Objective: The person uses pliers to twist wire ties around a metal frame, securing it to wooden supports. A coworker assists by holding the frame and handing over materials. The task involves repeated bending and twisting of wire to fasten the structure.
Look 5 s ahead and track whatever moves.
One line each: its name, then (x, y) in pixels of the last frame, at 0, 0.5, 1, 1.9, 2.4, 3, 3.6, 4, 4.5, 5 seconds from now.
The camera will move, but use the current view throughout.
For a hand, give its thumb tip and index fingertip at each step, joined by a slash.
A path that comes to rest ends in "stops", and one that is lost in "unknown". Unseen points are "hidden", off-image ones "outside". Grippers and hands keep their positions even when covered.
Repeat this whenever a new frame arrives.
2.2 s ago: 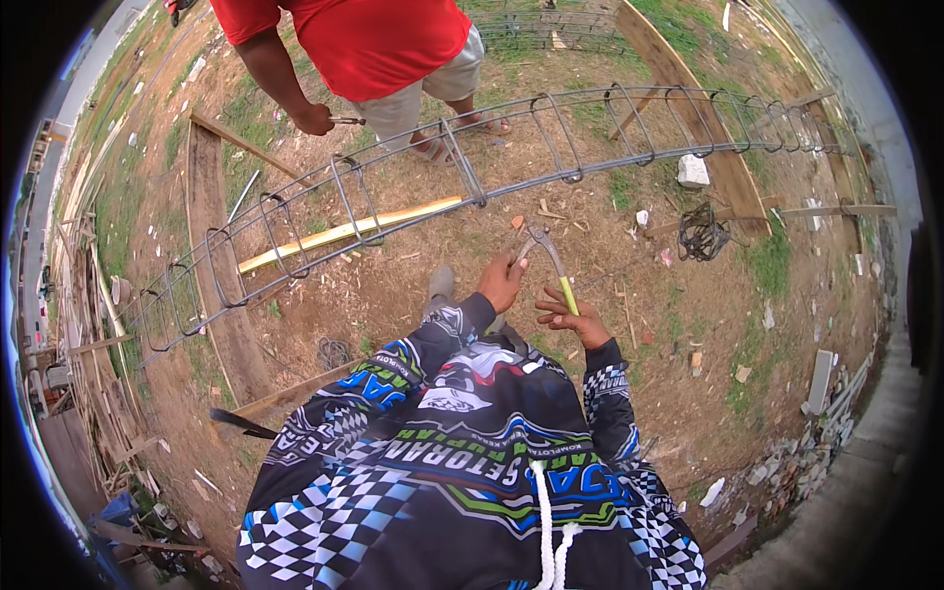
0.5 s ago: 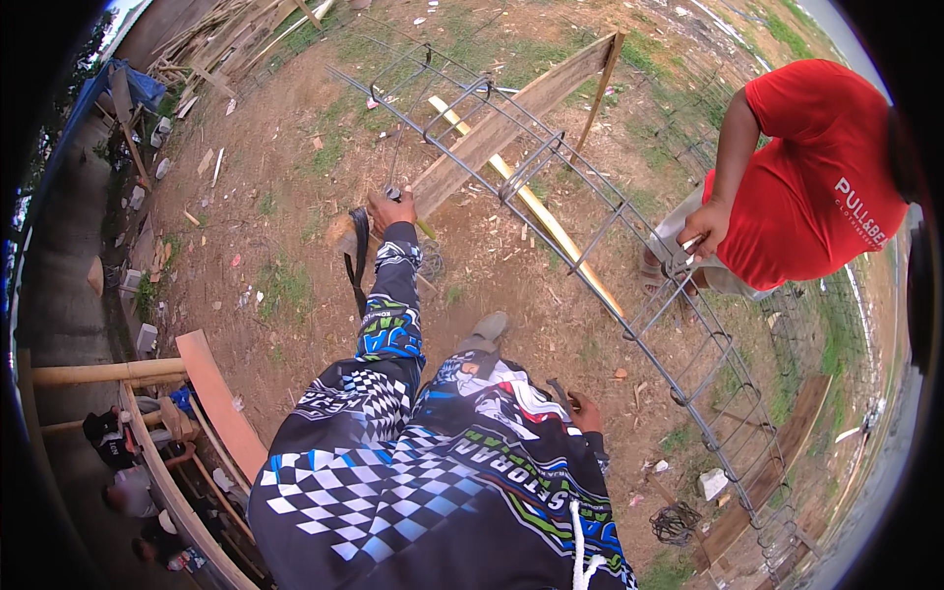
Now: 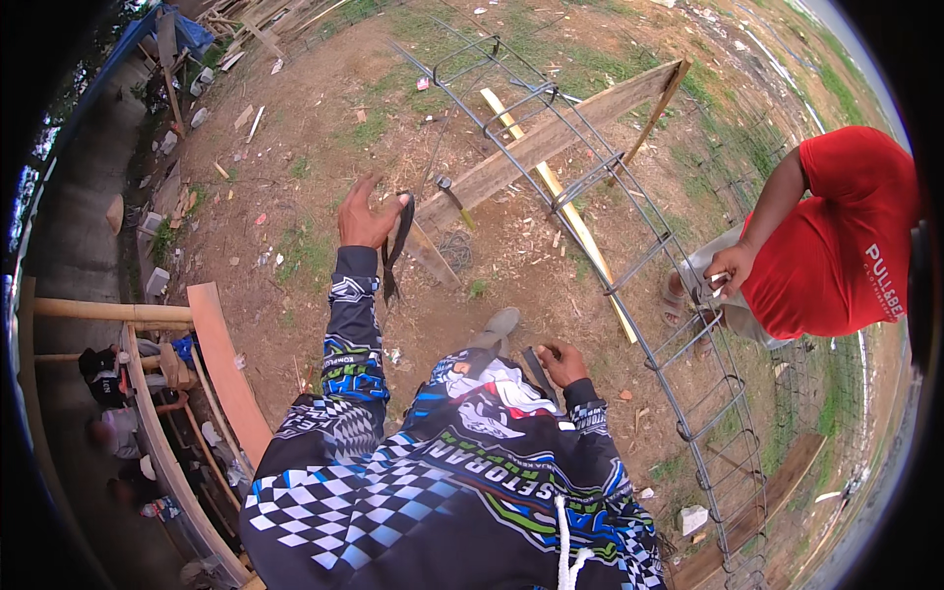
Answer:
thin piece of tie wire: hidden hidden hidden hidden hidden hidden (540, 333) (577, 403) (583, 463) (570, 458)
left hand: (403, 199)/(381, 178) (419, 215)/(410, 199) (421, 212)/(411, 197) (411, 215)/(406, 199) (412, 212)/(411, 197) (412, 213)/(411, 198) (537, 295)/(541, 305) (652, 358)/(662, 376) (679, 442)/(685, 452) (696, 410)/(694, 424)
right hand: (538, 349)/(540, 346) (423, 196)/(430, 206) (432, 196)/(432, 203) (422, 192)/(428, 206) (433, 179)/(441, 199) (877, 411)/(850, 370) (572, 350)/(548, 359) (495, 461)/(473, 464) (473, 509)/(470, 499) (467, 491)/(472, 484)

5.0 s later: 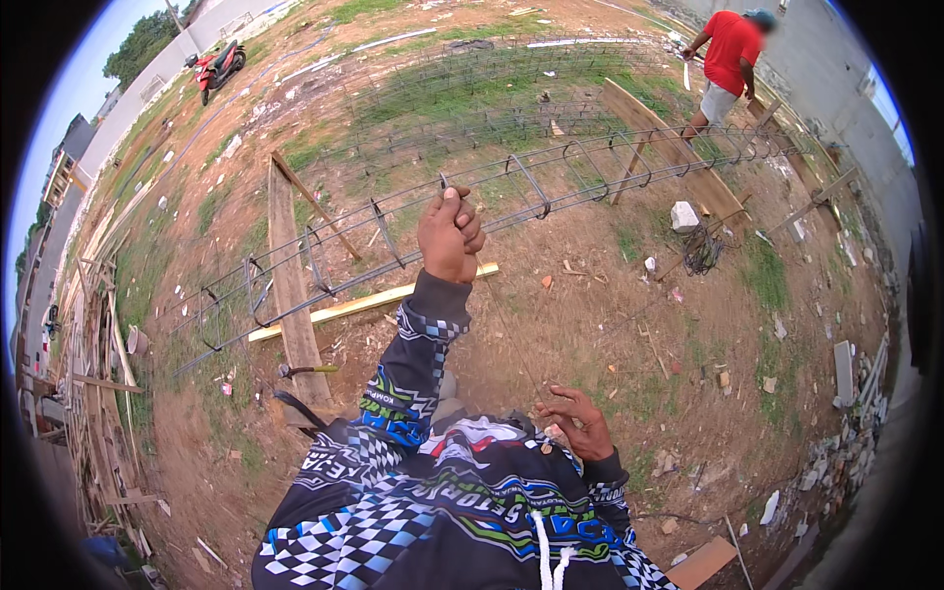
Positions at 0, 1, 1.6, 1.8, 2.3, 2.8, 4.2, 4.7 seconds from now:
thin piece of tie wire: (499, 302) (490, 298) (482, 300) (481, 303) hidden hidden (477, 285) (474, 262)
left hand: (450, 187)/(466, 189) (405, 181)/(427, 177) (393, 179)/(407, 171) (387, 178)/(402, 168) (350, 173)/(363, 164) (318, 185)/(330, 172) (475, 256)/(484, 260) (467, 248)/(465, 252)
right hand: (554, 417)/(543, 410) (542, 417)/(532, 409) (547, 414)/(539, 409) (548, 417)/(541, 414) (590, 403)/(566, 413) (564, 404)/(555, 415) (488, 297)/(481, 300) (483, 268)/(483, 269)

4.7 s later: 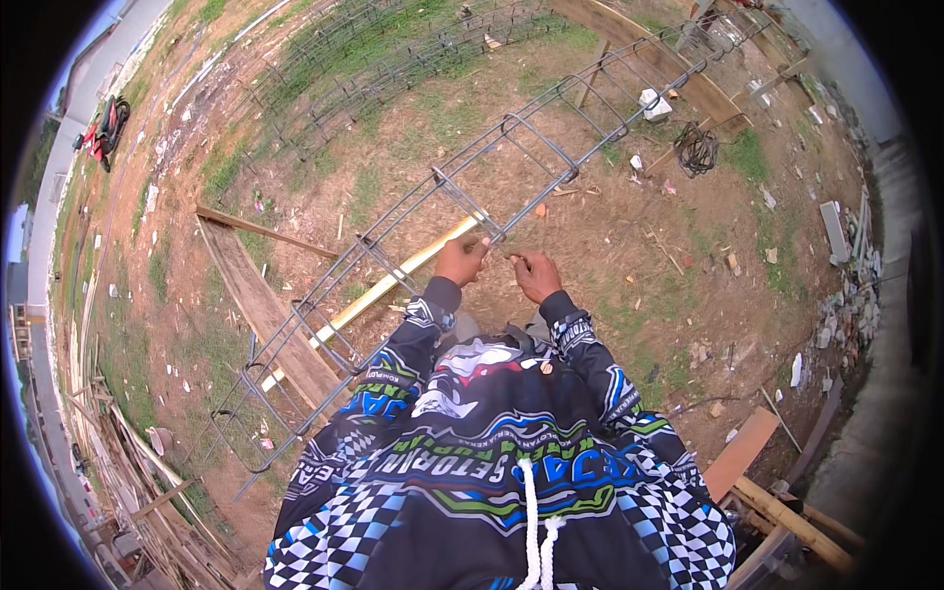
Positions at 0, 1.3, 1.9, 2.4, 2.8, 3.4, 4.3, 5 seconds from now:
thin piece of tie wire: (499, 255) (497, 247) (494, 220) (500, 224) (510, 237) (519, 238) (530, 219) (531, 223)
left hand: (487, 244)/(482, 244) (494, 229)/(489, 247) (496, 222)/(491, 241) (497, 224)/(494, 241) (502, 225)/(501, 240) (513, 221)/(509, 240) (524, 223)/(516, 241) (520, 217)/(513, 231)
right hand: (513, 261)/(510, 259) (513, 255)/(508, 259) (500, 214)/(504, 201) (501, 203)/(503, 195) (527, 253)/(527, 244) (535, 265)/(539, 265) (540, 209)/(551, 213) (522, 237)/(533, 230)

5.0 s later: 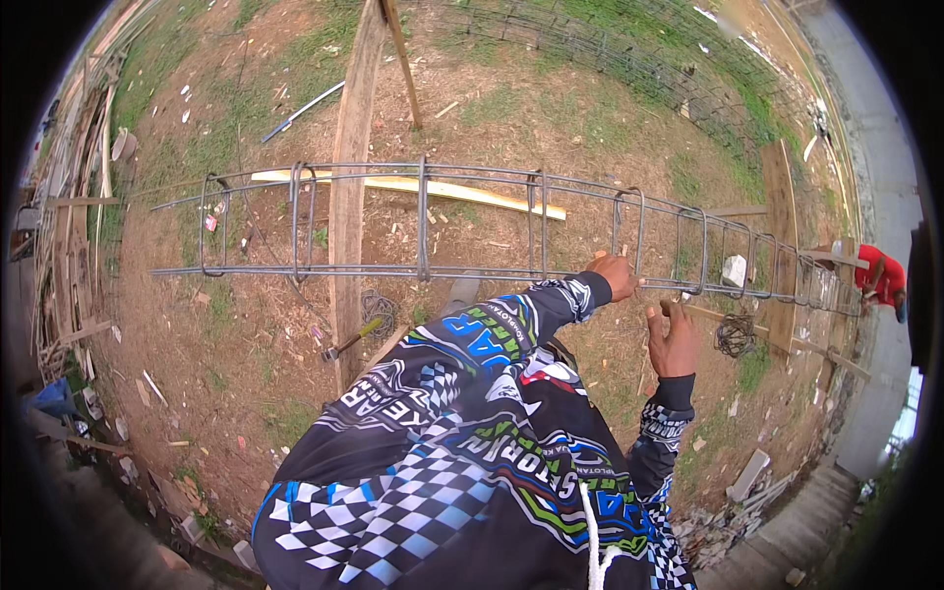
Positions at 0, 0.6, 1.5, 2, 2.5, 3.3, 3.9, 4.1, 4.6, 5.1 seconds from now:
pliers with yellow-green handles: (354, 338) (342, 352) (746, 281) (656, 348) (657, 337) (645, 329) (674, 314) (678, 298) (648, 341) (676, 313)
left hand: (638, 276)/(618, 275) (596, 296)/(597, 277) (630, 268)/(610, 276) (635, 273)/(615, 284) (639, 276)/(617, 293) (639, 278)/(616, 287) (639, 270)/(617, 292) stops
right hand: (650, 305)/(655, 304) (351, 359)/(338, 338) (770, 259)/(758, 236) (654, 360)/(651, 325) (658, 347)/(649, 320) (645, 349)/(662, 333) (673, 295)/(684, 324) (674, 281)/(689, 310) (641, 366)/(657, 350) (678, 334)/(680, 299)

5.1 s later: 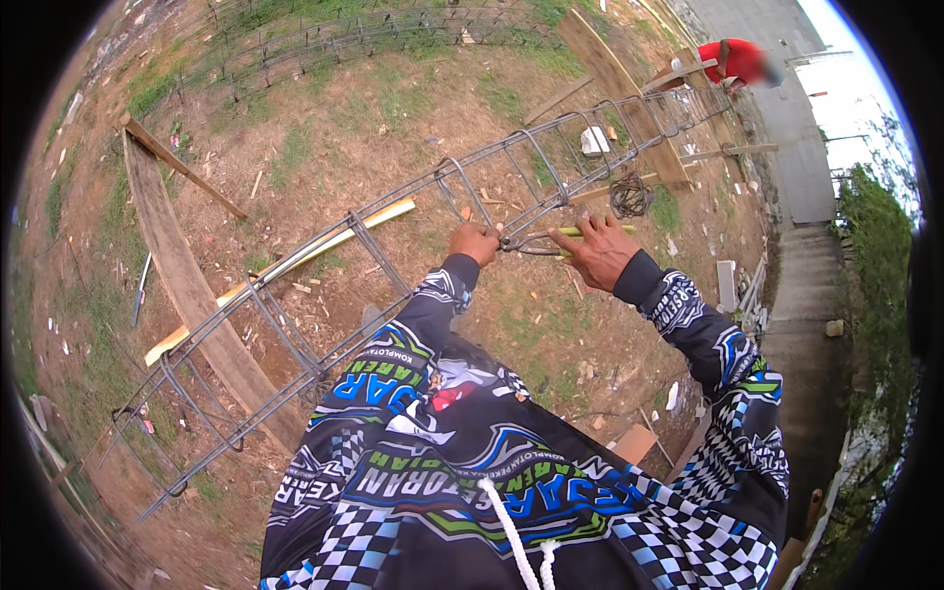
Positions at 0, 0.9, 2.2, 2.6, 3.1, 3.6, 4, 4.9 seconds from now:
pliers with yellow-green handles: (558, 240) (551, 284) (542, 264) (544, 278) (541, 262) (537, 282) (527, 290) (564, 214)
left hand: (498, 227)/(490, 246) (497, 223)/(490, 243) (491, 219)/(484, 232) (495, 225)/(490, 235) (496, 226)/(489, 238) (496, 228)/(488, 240) (492, 228)/(486, 244) (444, 308)/(442, 305)
right hand: (572, 256)/(553, 226) (555, 300)/(561, 298) (557, 279)/(563, 273) (558, 309)/(559, 302) (558, 283)/(560, 269) (542, 309)/(547, 297) (530, 290)/(528, 306) (576, 207)/(567, 186)

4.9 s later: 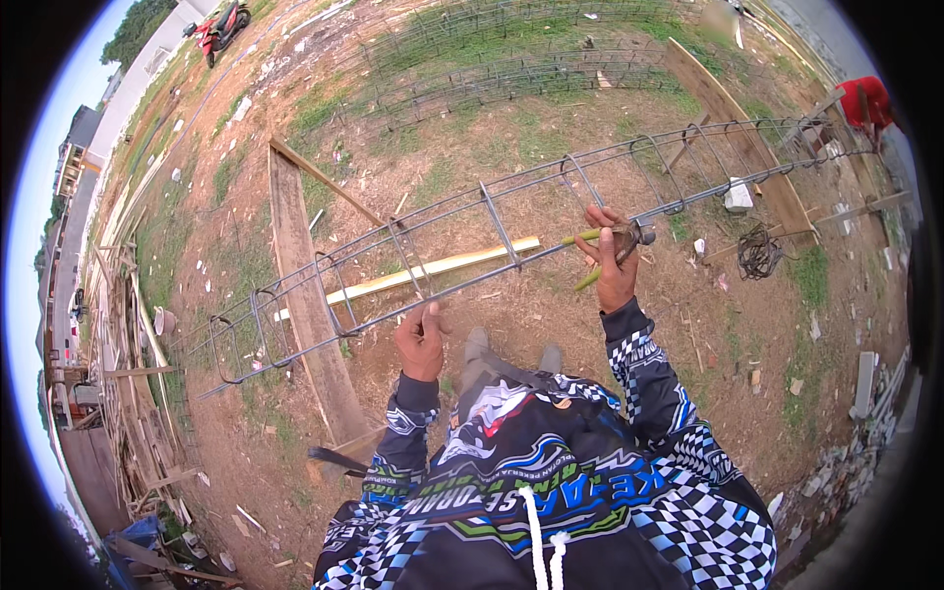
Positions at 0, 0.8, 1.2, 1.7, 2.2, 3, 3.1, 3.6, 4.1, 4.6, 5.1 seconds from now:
pliers with yellow-green handles: (612, 246) (546, 261) (546, 261) (546, 261) (546, 261) (546, 261) (546, 261) (546, 261) (546, 261) hidden hidden
left hand: (435, 304)/(444, 306) (361, 392)/(363, 382) (262, 405)/(267, 399) (412, 516)/(422, 512) (527, 548)/(527, 549) (255, 456)/(250, 449) (248, 431)/(240, 422) (244, 372)/(245, 366) (232, 362)/(237, 354) (229, 369)/(239, 362) (227, 359)/(240, 366)
right hand: (601, 233)/(600, 211) (410, 384)/(408, 392) (412, 351)/(414, 357) (460, 395)/(466, 395) (450, 485)/(458, 486) (338, 478)/(343, 478) (333, 469)/(337, 469) (300, 410)/(304, 410) (269, 405)/(276, 405) (251, 395)/(256, 393) (253, 396)/(257, 392)

